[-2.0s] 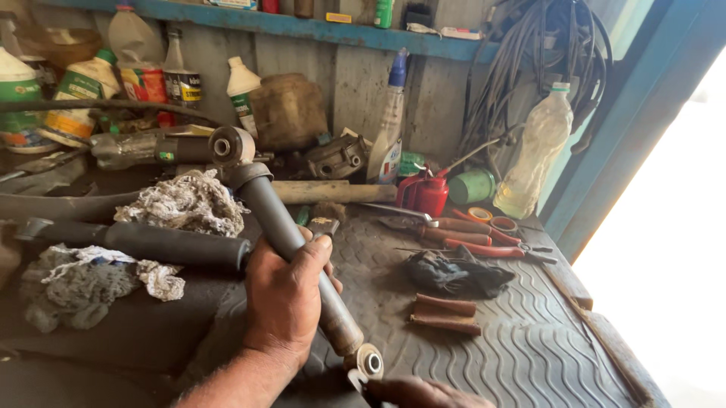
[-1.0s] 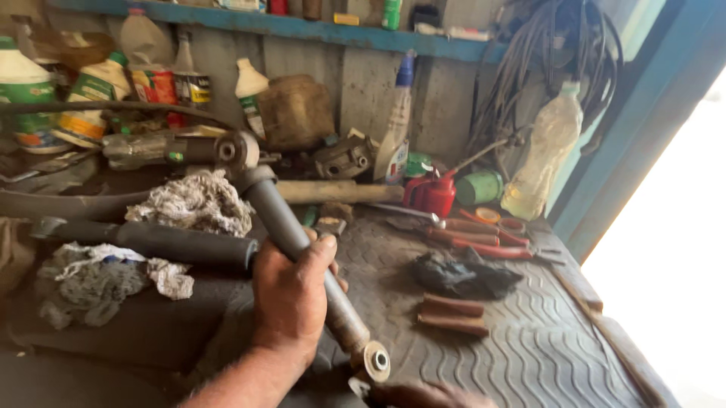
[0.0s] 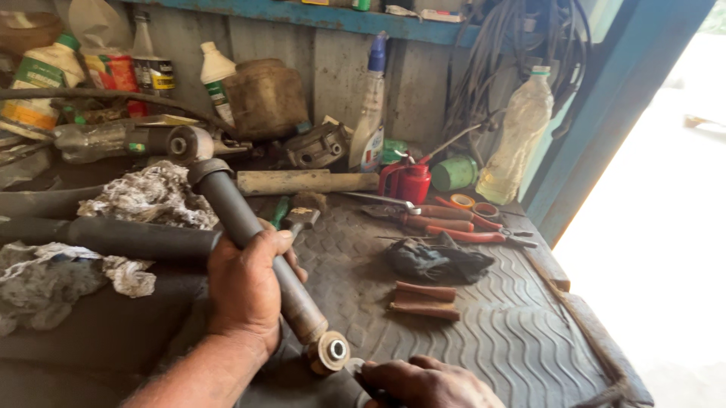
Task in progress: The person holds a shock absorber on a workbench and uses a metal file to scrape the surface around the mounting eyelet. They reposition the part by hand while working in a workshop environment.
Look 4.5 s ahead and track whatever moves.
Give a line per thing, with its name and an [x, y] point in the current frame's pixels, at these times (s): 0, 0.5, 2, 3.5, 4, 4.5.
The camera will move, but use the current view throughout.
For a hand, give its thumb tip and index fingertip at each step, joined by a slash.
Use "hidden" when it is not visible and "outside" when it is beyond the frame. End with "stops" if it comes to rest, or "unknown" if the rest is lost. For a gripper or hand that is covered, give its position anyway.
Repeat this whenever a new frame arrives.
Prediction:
grey shock absorber with rusty eyelet: [256, 245] [257, 248] [264, 250] [263, 252] [268, 250] [272, 247]
long flat metal blade: [358, 371] [370, 355] hidden [398, 281] stops
left hand: [284, 235]/[276, 235] [281, 236]/[276, 235] [283, 235]/[281, 239] [291, 242]/[285, 250] [290, 235]/[287, 237] [291, 232]/[284, 233]
right hand: [373, 405]/[364, 370] [384, 388]/[379, 353] [380, 287]/[369, 274] [408, 235]/[400, 229] [452, 225]/[435, 224] unknown

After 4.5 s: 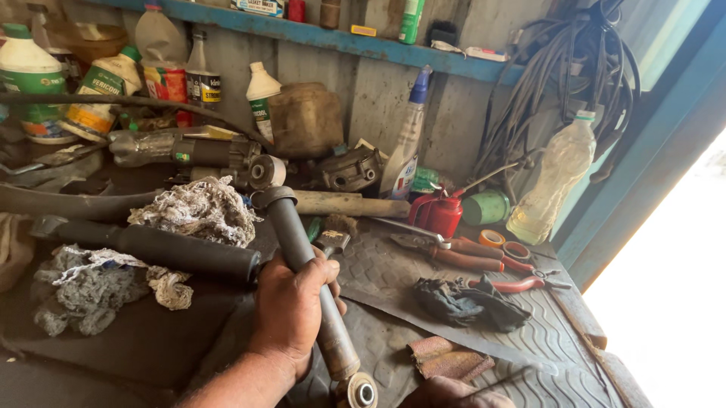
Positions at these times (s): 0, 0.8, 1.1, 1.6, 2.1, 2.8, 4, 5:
thin metal file: hidden [461, 382] [478, 392] [472, 400] [469, 398] [469, 401] outside [463, 386]

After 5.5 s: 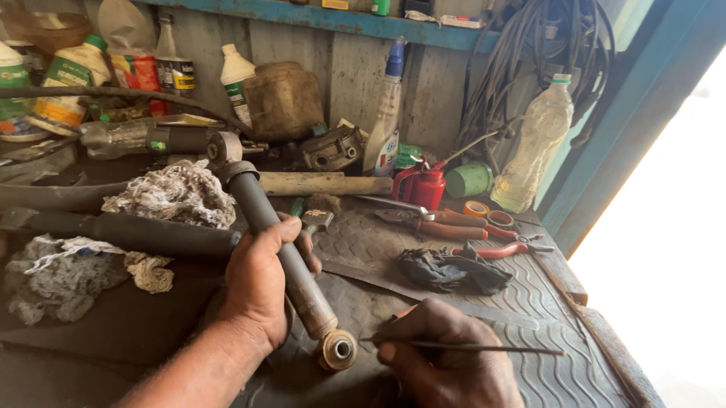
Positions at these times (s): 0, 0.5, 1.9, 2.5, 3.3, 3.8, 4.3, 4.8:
thin metal file: [465, 346] [462, 364] [454, 365] [440, 359] [439, 352] [430, 367] [449, 364] [449, 361]
left hand: [293, 225]/[295, 229] [280, 199]/[281, 217] [297, 216]/[290, 224] stops
right hand: [383, 355]/[384, 344] [387, 369]/[383, 355] [380, 358]/[377, 346] [373, 354]/[373, 344] [365, 349]/[363, 338] [344, 357]/[343, 343] [373, 361]/[372, 349] [381, 363]/[378, 356]

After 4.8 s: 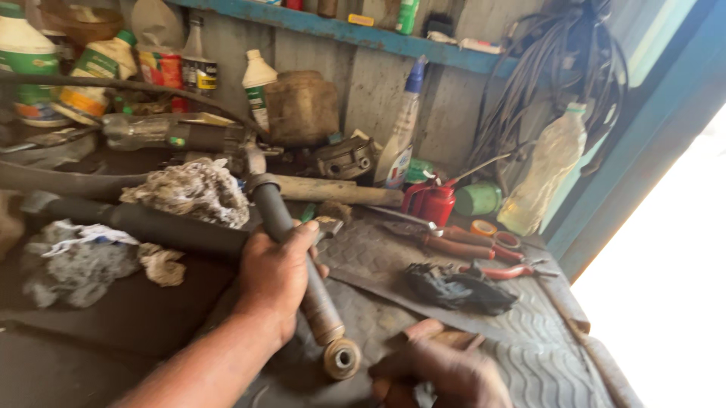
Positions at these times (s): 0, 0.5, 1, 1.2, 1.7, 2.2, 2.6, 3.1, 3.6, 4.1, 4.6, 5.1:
grey shock absorber with rusty eyelet: [293, 252] [292, 255] [292, 252] [294, 254] [295, 253] [295, 255] [306, 264] [330, 270] [322, 265] [321, 261] [325, 260] [326, 266]
thin metal file: [459, 376] [459, 374] [458, 371] [469, 376] [466, 344] [459, 350] [448, 356] [448, 347] [451, 352] [455, 363] [450, 364] [473, 389]
left hand: [313, 225]/[306, 231] [315, 228]/[308, 234] [314, 227]/[307, 232] [314, 227]/[307, 232] [316, 226]/[307, 230] [317, 224]/[307, 231] [326, 232]/[316, 247] [350, 240]/[338, 260] [341, 240]/[330, 257] [341, 238]/[330, 254] [341, 243]/[330, 246] [342, 245]/[330, 252]
right hand: [389, 373]/[387, 366] [379, 379]/[383, 385] [384, 380]/[392, 367] [389, 384]/[394, 380] [399, 356]/[404, 351] [392, 365]/[393, 355] [379, 370]/[389, 362] [377, 365]/[382, 354] [378, 365]/[379, 352] [385, 373]/[390, 370] [375, 363]/[373, 352] [390, 380]/[394, 367]

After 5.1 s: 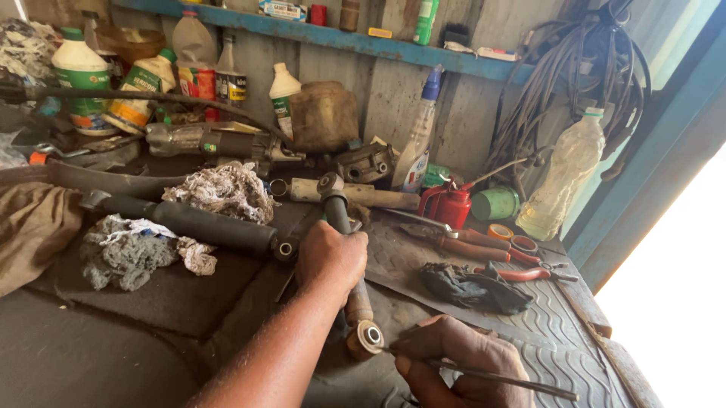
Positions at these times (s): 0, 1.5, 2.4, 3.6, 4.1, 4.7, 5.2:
thin metal file: [481, 373] [452, 354] [457, 331] [448, 308] [444, 308] [438, 307] [438, 307]
folded reddish-brown sandpaper: [484, 330] [484, 330] [484, 330] [484, 330] [489, 329] [494, 327] [438, 329]
left hand: [362, 237]/[350, 245] [363, 233]/[348, 239] [364, 230]/[354, 238] [358, 219]/[341, 230] [365, 220]/[351, 227] [369, 225]/[359, 229] [369, 224]/[360, 230]
right hand: [403, 360]/[406, 349] [387, 347]/[384, 337] [388, 327]/[393, 322] [458, 315]/[467, 269] [445, 353]/[420, 318] [499, 273]/[471, 282] [433, 333]/[437, 305]

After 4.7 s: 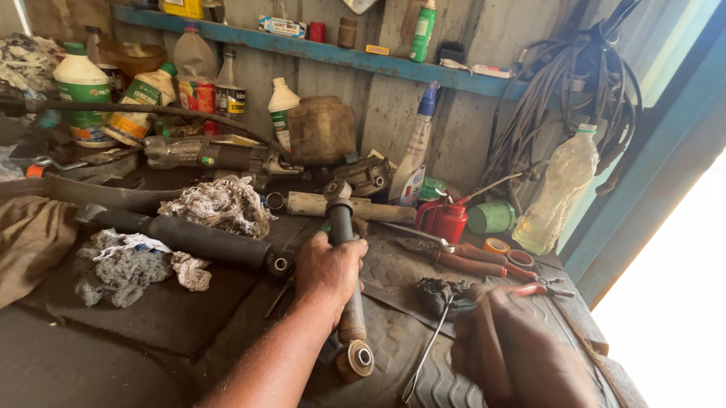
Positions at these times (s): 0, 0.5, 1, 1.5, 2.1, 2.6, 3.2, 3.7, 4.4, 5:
folded reddish-brown sandpaper: [488, 346] [433, 348] [373, 346] [364, 354] [370, 351] [448, 324] [378, 342] [385, 337] [382, 367] [393, 376]
left hand: [364, 242]/[354, 246] [364, 242]/[356, 247] [359, 237]/[338, 245] [353, 235]/[343, 244] [354, 234]/[345, 246] [353, 238]/[334, 243] [359, 243]/[340, 249] [357, 242]/[339, 246] [360, 243]/[344, 245] [361, 245]/[345, 249]
right hand: [492, 291]/[466, 300] [427, 352]/[432, 323] [374, 369]/[368, 344] [380, 373]/[361, 349] [382, 368]/[367, 352] [457, 319]/[444, 303] [386, 355]/[389, 336] [394, 356]/[392, 332] [396, 374]/[385, 359] [407, 375]/[397, 363]

